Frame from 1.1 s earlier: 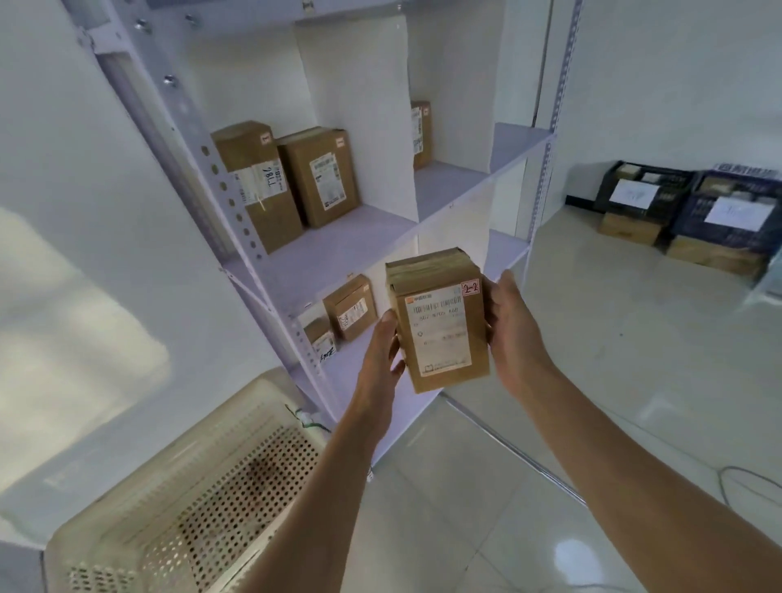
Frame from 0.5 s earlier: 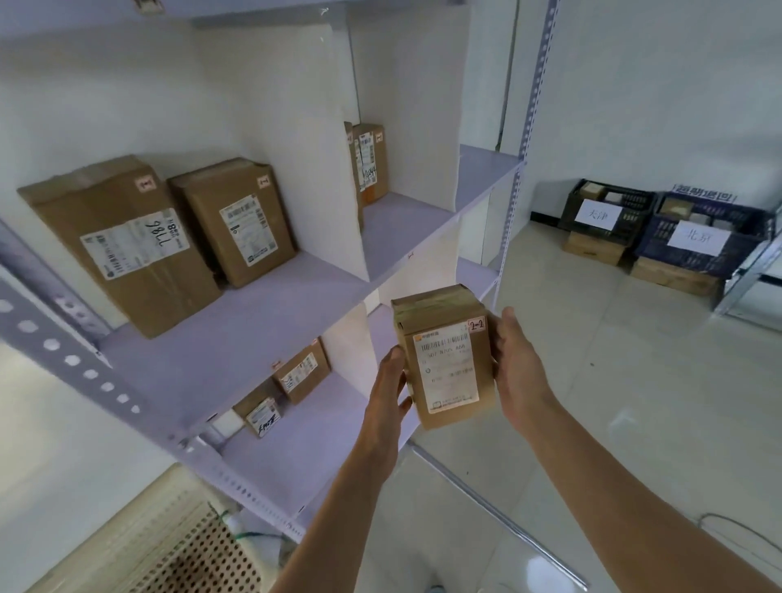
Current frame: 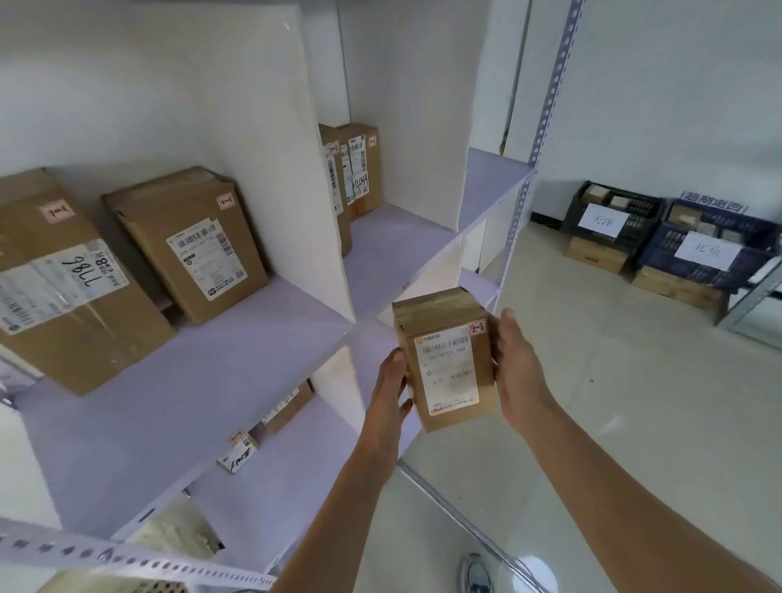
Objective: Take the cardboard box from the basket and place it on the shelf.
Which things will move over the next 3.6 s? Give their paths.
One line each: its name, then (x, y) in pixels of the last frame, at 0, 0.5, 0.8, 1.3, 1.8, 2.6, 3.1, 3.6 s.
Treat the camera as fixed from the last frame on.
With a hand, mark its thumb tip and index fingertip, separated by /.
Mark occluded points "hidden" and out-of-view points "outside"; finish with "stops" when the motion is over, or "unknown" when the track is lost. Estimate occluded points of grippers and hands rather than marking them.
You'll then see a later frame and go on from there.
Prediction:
small taped cardboard box with white label: (446, 359) (452, 318) (467, 312) (437, 327) (406, 345) (380, 342) (361, 330) (360, 327)
left hand: (403, 351)/(420, 352) (417, 315)/(428, 315) (437, 319)/(457, 304) (414, 338)/(415, 331) (387, 359)/(389, 351) (382, 346)/(365, 340) (366, 334)/(347, 331) (365, 333)/(348, 333)
right hand: (507, 315)/(466, 319) (488, 280)/(461, 289) (486, 281)/(465, 291) (455, 299)/(435, 308) (423, 321)/(406, 326) (395, 323)/(376, 328) (369, 327)/(361, 318) (366, 327)/(361, 317)

